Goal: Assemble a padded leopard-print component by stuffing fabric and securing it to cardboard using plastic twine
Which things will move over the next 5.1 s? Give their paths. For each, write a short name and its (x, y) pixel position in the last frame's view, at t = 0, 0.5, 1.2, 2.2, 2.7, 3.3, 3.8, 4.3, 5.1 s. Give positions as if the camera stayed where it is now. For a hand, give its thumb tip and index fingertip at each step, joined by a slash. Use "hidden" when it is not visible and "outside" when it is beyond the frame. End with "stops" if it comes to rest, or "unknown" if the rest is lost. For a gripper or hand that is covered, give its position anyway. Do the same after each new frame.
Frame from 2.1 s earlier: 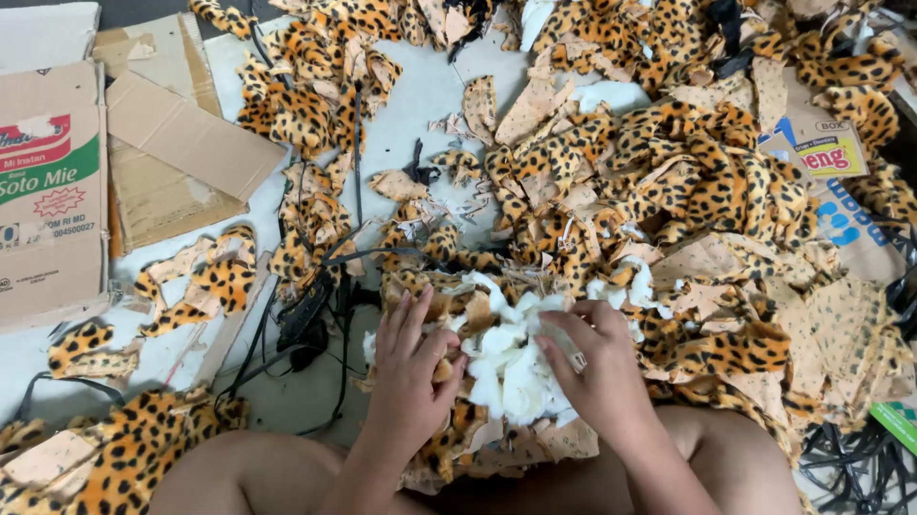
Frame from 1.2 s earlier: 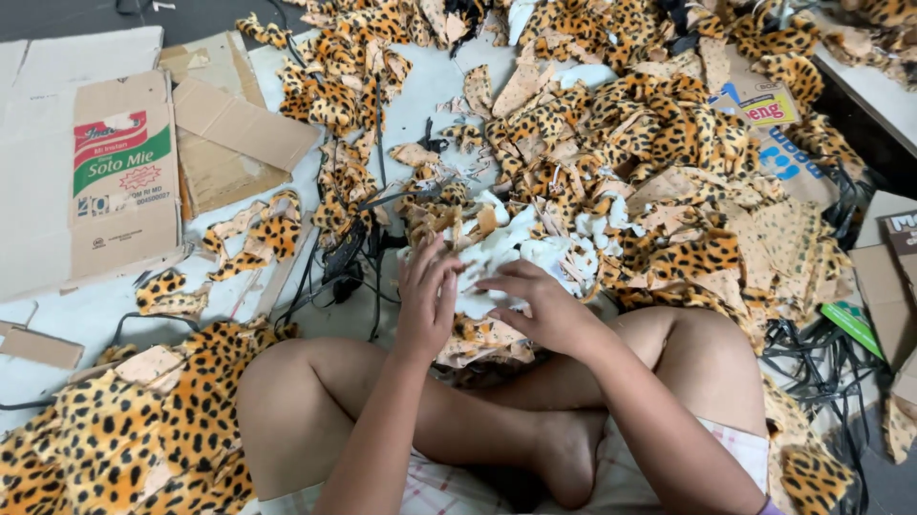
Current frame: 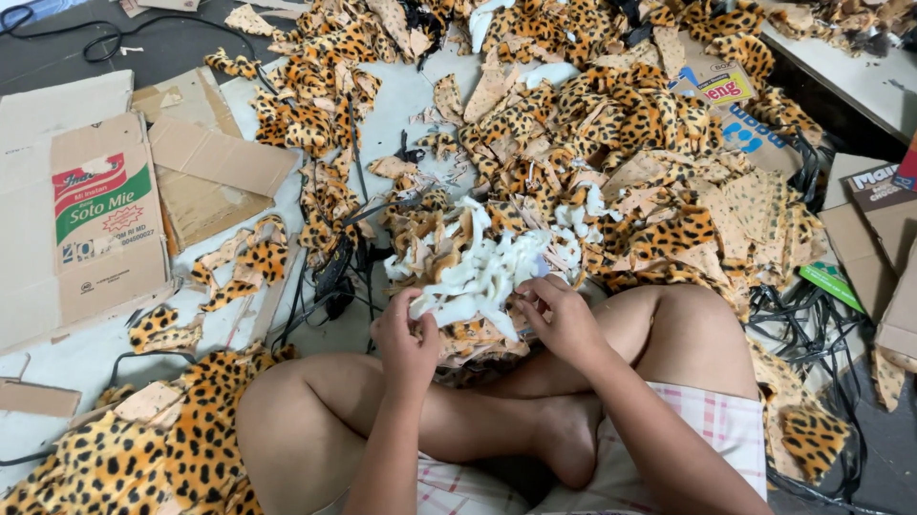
white stuffing scraps: (480, 279) (491, 265) (487, 271) (476, 261) (457, 255) (471, 253) (475, 263) (481, 269) (493, 270)
left hand: (426, 312)/(422, 295) (475, 314)/(473, 285) (472, 305)/(450, 268) (473, 296)/(437, 257) (455, 291)/(432, 247) (468, 287)/(443, 238) (476, 285)/(460, 255) (472, 291)/(457, 248) (464, 297)/(405, 255)
right hand: (521, 305)/(518, 293) (522, 296)/(519, 263) (524, 284)/(530, 260) (513, 243)/(513, 224) (441, 287)/(441, 229) (476, 279)/(486, 218) (473, 283)/(479, 244) (473, 285)/(481, 247) (502, 281)/(526, 235)

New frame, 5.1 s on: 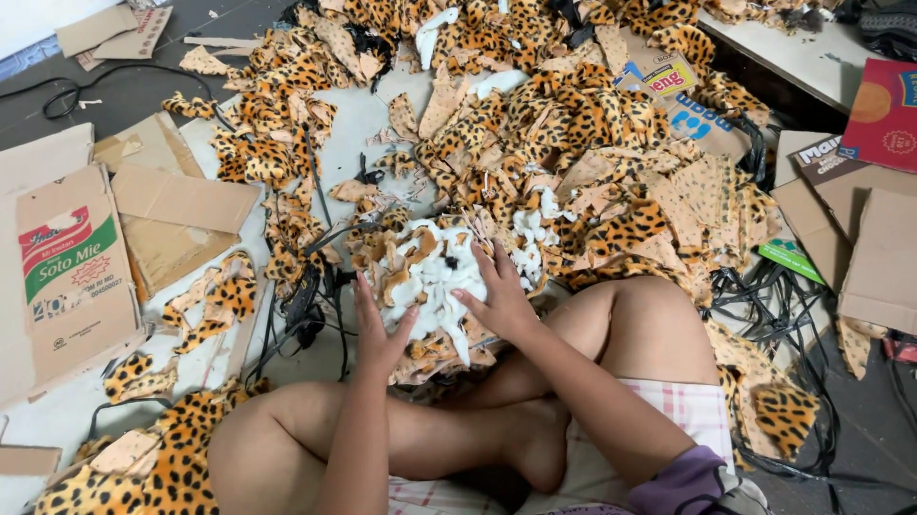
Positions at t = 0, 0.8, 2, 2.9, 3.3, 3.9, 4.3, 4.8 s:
long tapered leopard-print fabric strip: hidden hidden hidden (584, 173) (597, 147) (443, 269) (417, 246) (420, 242)
left hand: (416, 308)/(357, 273) (426, 292)/(422, 256) (432, 291)/(416, 258) (579, 194)/(572, 174) (593, 161)/(579, 145) (399, 280)/(396, 265) (365, 249)/(356, 237) (365, 244)/(353, 228)
right hand: (451, 289)/(472, 241) (426, 287)/(432, 251) (431, 293)/(442, 245) (604, 169)/(599, 164) (643, 149)/(625, 139) (478, 246)/(476, 240) (461, 239)/(455, 237) (466, 231)/(459, 227)

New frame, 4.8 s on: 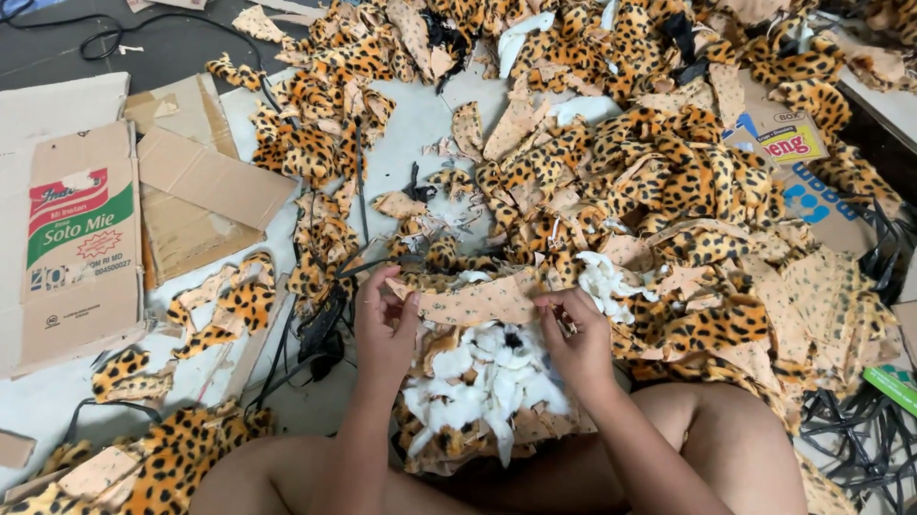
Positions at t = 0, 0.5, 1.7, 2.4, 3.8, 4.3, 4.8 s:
curved leopard-print fabric piece: hidden hidden (631, 245) (661, 231) (555, 265) (437, 300) (536, 358)
left hand: (409, 298)/(398, 275) (487, 344)/(471, 293) (625, 280)/(607, 246) (665, 210)/(655, 203) (570, 260)/(558, 223) (446, 328)/(416, 266) (542, 365)/(535, 334)
right hand: (536, 308)/(528, 302) (487, 340)/(483, 297) (637, 260)/(640, 234) (717, 245)/(718, 228) (659, 336)/(644, 328) (530, 406)/(499, 380) (565, 325)/(555, 322)

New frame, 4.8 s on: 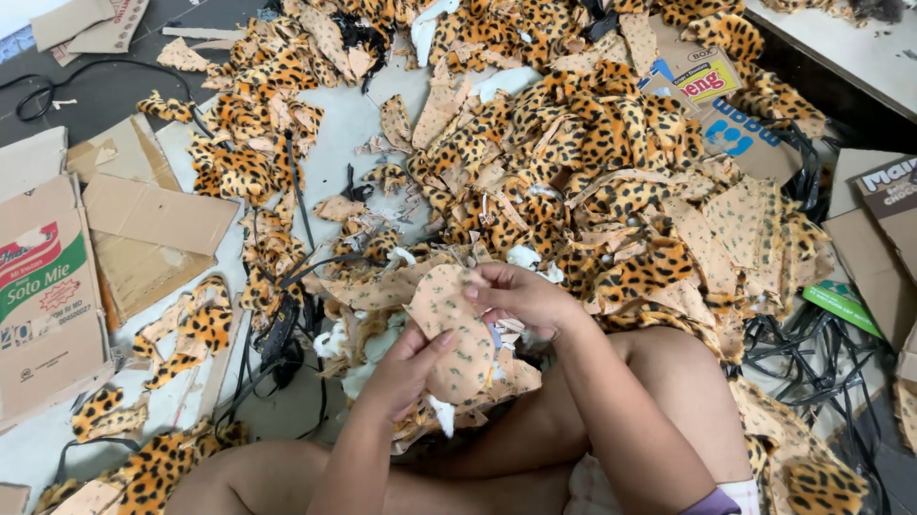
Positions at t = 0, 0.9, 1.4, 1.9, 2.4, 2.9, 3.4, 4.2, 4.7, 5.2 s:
curved leopard-print fabric piece: (456, 332) (472, 314) (473, 306) (472, 304) (472, 294) stops
oblong leopard-print fabric strip: hidden hidden hidden hidden hidden (668, 228) (677, 238) (580, 290) (452, 382) (443, 392)
left hand: (452, 337)/(453, 309) (443, 328)/(419, 293) (422, 330)/(398, 290) (417, 329)/(398, 292) (423, 306)/(397, 280) (661, 284)/(679, 249) (675, 261)/(660, 240) (552, 247)/(560, 235) (385, 390)/(389, 391) (371, 386)/(355, 367)
right hand: (468, 296)/(461, 294) (480, 273)/(481, 262) (421, 317)/(424, 268) (421, 317)/(420, 275) (472, 274)/(490, 217) (689, 239)/(699, 225) (697, 232)/(708, 223) (590, 268)/(584, 233) (470, 372)/(455, 356) (470, 357)/(456, 357)

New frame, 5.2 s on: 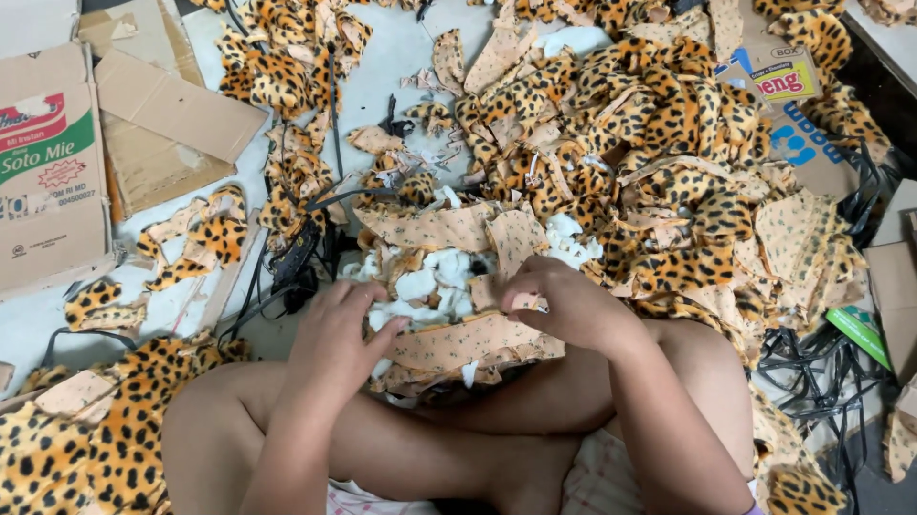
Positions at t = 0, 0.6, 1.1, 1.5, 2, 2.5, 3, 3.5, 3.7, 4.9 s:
wide leopard-print fabric piece: hidden hidden hidden hidden (800, 218) (775, 225) (561, 237) (449, 282) (434, 272) (387, 281)
left hand: (403, 322)/(387, 301) (451, 297)/(439, 247) (449, 294)/(439, 247) (453, 281)/(437, 230) (740, 280)/(760, 254) (758, 261)/(754, 243) (488, 186)/(579, 218) (436, 322)/(430, 304) (417, 310)/(412, 283) (373, 342)/(358, 294)
right hand: (514, 311)/(499, 309) (447, 289)/(459, 233) (445, 288)/(451, 239) (502, 260)/(504, 206) (778, 233)/(797, 216) (773, 235)/(781, 233) (635, 262)/(610, 262) (505, 258)/(478, 231) (473, 262)/(466, 226) (434, 256)/(425, 236)

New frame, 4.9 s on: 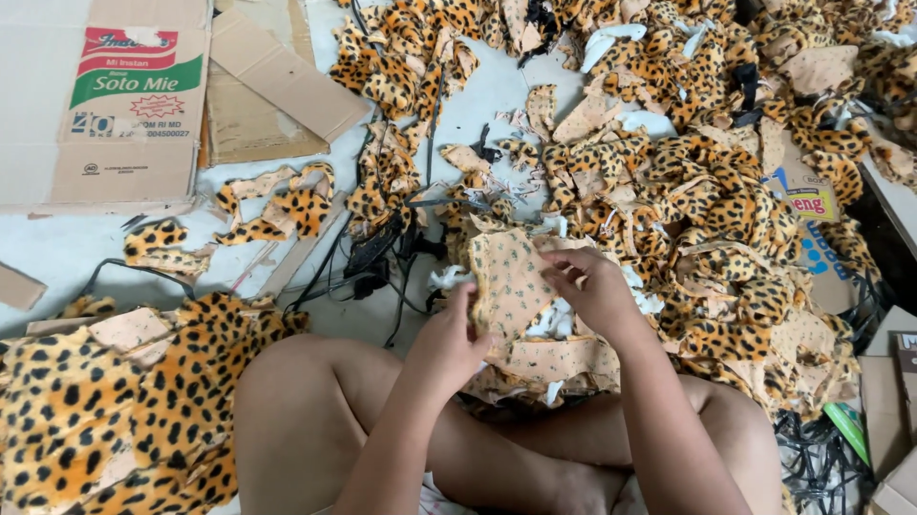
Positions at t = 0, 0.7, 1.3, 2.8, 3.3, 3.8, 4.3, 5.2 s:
wide leopard-print fabric piece: (509, 286) (518, 268) (510, 266) (501, 269) stops
small angular leopard-print fabric piece: hidden hidden hidden (806, 324) (714, 298) (594, 302) (581, 305) (589, 309)
left hand: (491, 339)/(477, 293) (529, 320)/(531, 272) (525, 322)/(534, 275) (771, 377)/(760, 338) (738, 286)/(698, 284) (595, 291)/(567, 259) (562, 305)/(545, 261) (558, 310)/(551, 273)
right hand: (549, 274)/(543, 255) (536, 318)/(550, 269) (530, 315)/(541, 273) (805, 339)/(806, 339) (717, 340)/(732, 323) (642, 299)/(600, 289) (614, 314)/(626, 292) (621, 318)/(620, 299)

